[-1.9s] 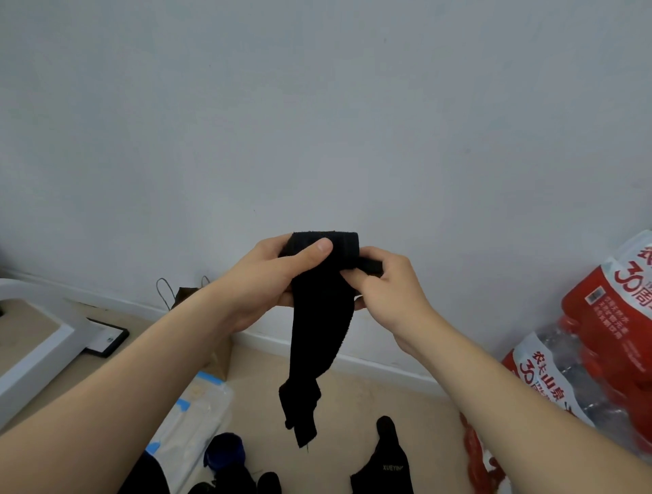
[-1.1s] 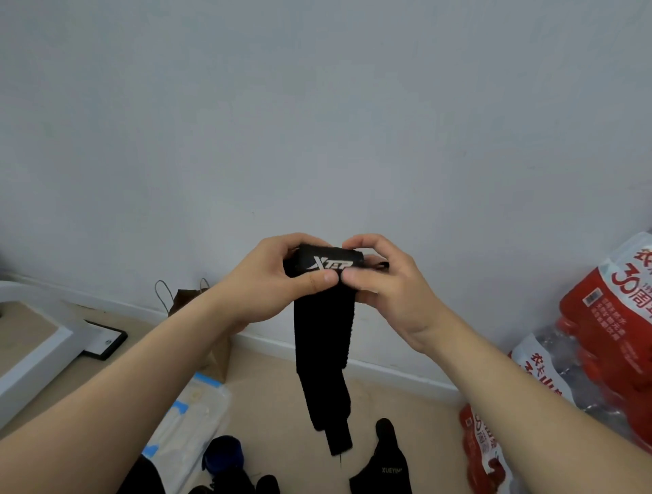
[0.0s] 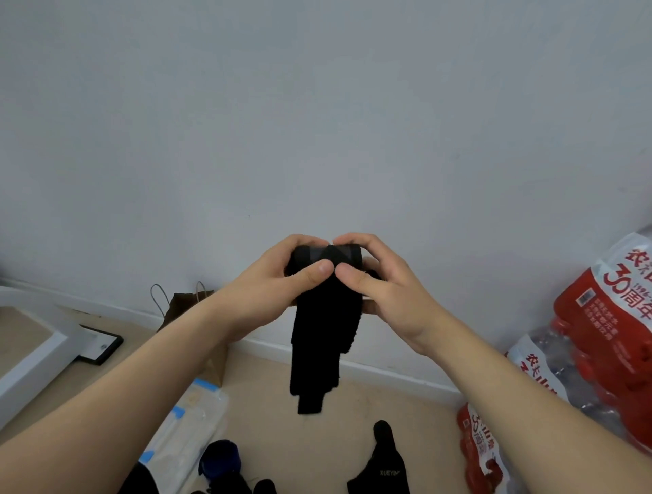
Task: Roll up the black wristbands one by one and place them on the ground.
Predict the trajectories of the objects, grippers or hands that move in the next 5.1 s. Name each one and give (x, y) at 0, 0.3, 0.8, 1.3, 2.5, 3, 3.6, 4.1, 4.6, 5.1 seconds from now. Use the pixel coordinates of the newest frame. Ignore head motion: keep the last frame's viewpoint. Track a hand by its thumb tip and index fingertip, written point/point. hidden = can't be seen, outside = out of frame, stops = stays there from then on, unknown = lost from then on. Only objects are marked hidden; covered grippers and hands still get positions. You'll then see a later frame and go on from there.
black XTEP wristband with white logo: (324, 300) (326, 304) (327, 312) (324, 307) (348, 246) (341, 268) (342, 278) (338, 273) (331, 289) (332, 288)
left hand: (327, 263)/(329, 250) (333, 272)/(328, 249) (334, 279)/(328, 254) (345, 298)/(340, 260) (341, 279)/(337, 268) (347, 293)/(333, 248) (338, 306)/(334, 263) (348, 276)/(344, 266) (338, 274)/(329, 271) (344, 298)/(337, 264)
right hand: (340, 262)/(333, 245) (343, 256)/(331, 250) (345, 254)/(330, 259) (350, 244)/(323, 274) (363, 270)/(347, 250) (365, 252)/(353, 256) (355, 247)/(349, 262) (355, 257)/(355, 256) (339, 261)/(337, 261) (362, 270)/(363, 274)

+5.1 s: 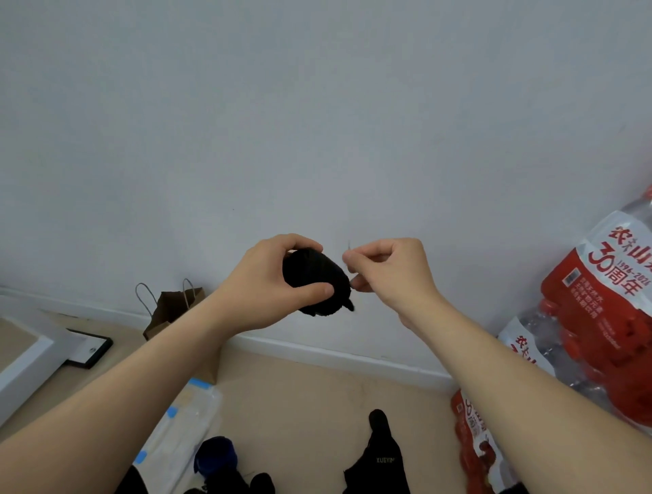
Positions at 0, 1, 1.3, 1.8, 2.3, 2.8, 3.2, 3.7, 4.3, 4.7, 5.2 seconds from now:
black XTEP wristband with white logo: (316, 277) (316, 278) (328, 290) (269, 487) outside outside outside outside outside hidden hidden
black XUEYING wristband with yellow logo: (379, 463) (379, 463) (379, 463) (379, 463) (379, 463) outside outside (335, 433) (312, 287) (299, 292) (335, 279)
black XUEYING wristband with yellow logo: hidden hidden hidden outside outside outside outside outside (364, 400) (343, 322) (377, 319)
left hand: (329, 287)/(321, 253) (300, 243)/(307, 257) (317, 251)/(317, 266) (273, 425)/(277, 409) outside/(236, 473) (262, 458)/(262, 458) (320, 459)/(317, 460) (312, 377)/(297, 389) (299, 247)/(297, 243) (281, 278)/(302, 259) (307, 288)/(337, 251)
right hand: (347, 259)/(349, 263) (314, 256)/(314, 258) (335, 248)/(326, 268) (278, 470)/(278, 424) outside outside/(372, 488) outside (351, 395)/(347, 394) (348, 266)/(361, 295) (365, 262)/(340, 248) (343, 224)/(347, 237)

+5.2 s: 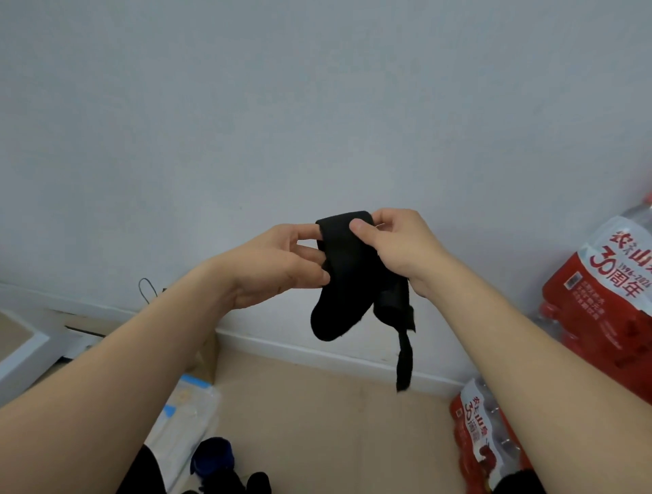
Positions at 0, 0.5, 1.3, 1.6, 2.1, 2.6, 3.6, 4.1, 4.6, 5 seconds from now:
black XUEYING wristband with yellow logo: (343, 275) (338, 271) (334, 318) (301, 358) (315, 312) (319, 333) (324, 351) (332, 303) (335, 318) (342, 312)
black XUEYING wristband with yellow logo: (395, 306) (418, 313) (443, 332) (448, 362) (412, 299) (410, 300) (385, 256) (378, 220) (376, 210) (376, 236)
left hand: (317, 282)/(348, 247) (311, 241)/(332, 239) (321, 251)/(326, 264) (335, 230)/(323, 260) (325, 247)/(326, 258) (342, 237)/(334, 245) (338, 246)/(344, 256) (352, 244)/(354, 239) (347, 234)/(342, 233) (350, 229)/(337, 234)
right hand: (353, 221)/(357, 234) (375, 222)/(376, 232) (391, 297)/(420, 273) (402, 333)/(431, 318) (403, 275)/(405, 286) (401, 232)/(405, 226) (374, 248)/(379, 240) (378, 254)/(359, 217) (373, 257)/(351, 211) (351, 246)/(346, 239)

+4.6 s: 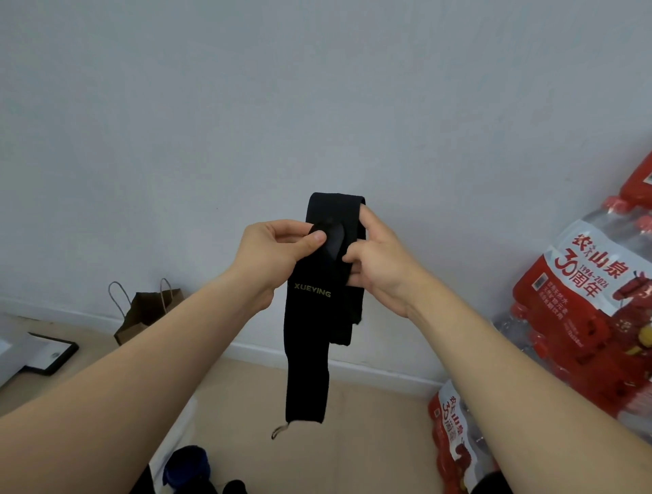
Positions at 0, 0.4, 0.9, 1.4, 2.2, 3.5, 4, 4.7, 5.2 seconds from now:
black XUEYING wristband with yellow logo: (309, 321) (317, 315) (359, 329) (356, 336) (390, 277) (319, 291) (329, 288) (322, 297) (321, 298)
black XUEYING wristband with yellow logo: (340, 212) (343, 238) (313, 308) (294, 339) (314, 373) (314, 416) (314, 423) (312, 427) (310, 437)
left hand: (322, 236)/(317, 235) (325, 231)/(312, 236) (301, 246)/(301, 229) (317, 264)/(310, 286) (328, 302)/(327, 313) (325, 245)/(335, 235) (321, 218)/(336, 212) (323, 234)/(321, 235) (323, 243)/(327, 233)
right hand: (348, 260)/(326, 213) (326, 248)/(321, 241) (341, 229)/(348, 248) (342, 264)/(337, 274) (378, 228)/(365, 239) (345, 249)/(346, 226) (352, 221)/(341, 209) (343, 243)/(342, 229) (344, 233)/(339, 236)

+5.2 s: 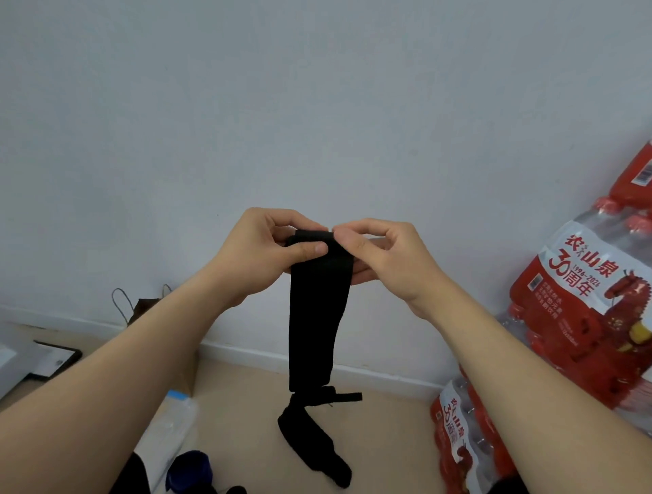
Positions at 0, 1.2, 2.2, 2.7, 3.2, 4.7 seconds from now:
black XUEYING wristband with yellow logo: (318, 300) (313, 304) (330, 309) (315, 304) (313, 288) (323, 274)
black XUEYING wristband with yellow logo: (309, 436) (306, 442) (314, 450) (317, 441) (290, 424) (304, 395)
left hand: (319, 247)/(323, 237) (322, 244)/(317, 258) (330, 254)/(338, 258) (321, 255)/(335, 248) (320, 255)/(321, 236) (322, 262)/(315, 245)
right hand: (340, 237)/(335, 240) (337, 254)/(332, 235) (366, 248)/(345, 241) (344, 241)/(343, 246) (340, 245)/(337, 228) (337, 243)/(332, 245)

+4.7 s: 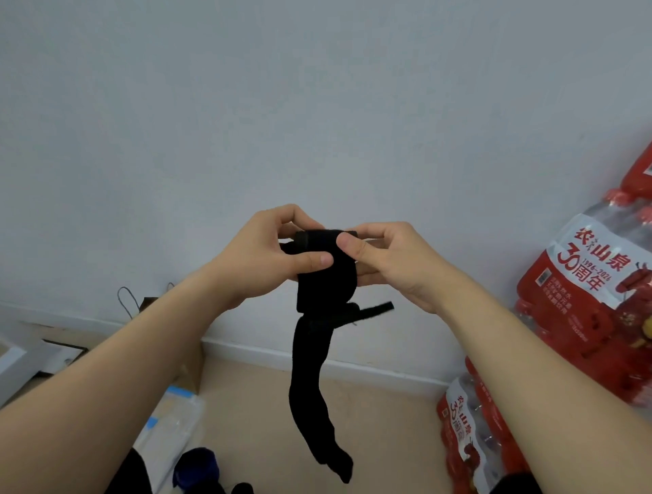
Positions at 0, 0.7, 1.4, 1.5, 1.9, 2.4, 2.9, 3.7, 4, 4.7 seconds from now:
black XUEYING wristband with yellow logo: (326, 270) (309, 227) (320, 229) (320, 232) hidden hidden hidden hidden hidden hidden
black XUEYING wristband with yellow logo: (309, 392) (304, 334) (305, 351) (302, 351) (327, 303) (324, 313) (333, 308) (330, 308) (327, 294) (324, 305)
left hand: (325, 257)/(318, 241) (306, 218)/(310, 218) (318, 250)/(333, 220) (319, 252)/(335, 220) (327, 231)/(331, 231) (331, 237)/(330, 234) (332, 238)/(336, 229) (333, 248)/(339, 233) (335, 238)/(339, 234) (303, 236)/(301, 219)
right hand: (340, 239)/(335, 241) (332, 283)/(330, 264) (333, 239)/(323, 218) (336, 225)/(326, 216) (344, 226)/(337, 212) (344, 243)/(341, 220) (348, 252)/(342, 223) (362, 194)/(347, 187) (342, 211)/(346, 234) (327, 269)/(321, 236)

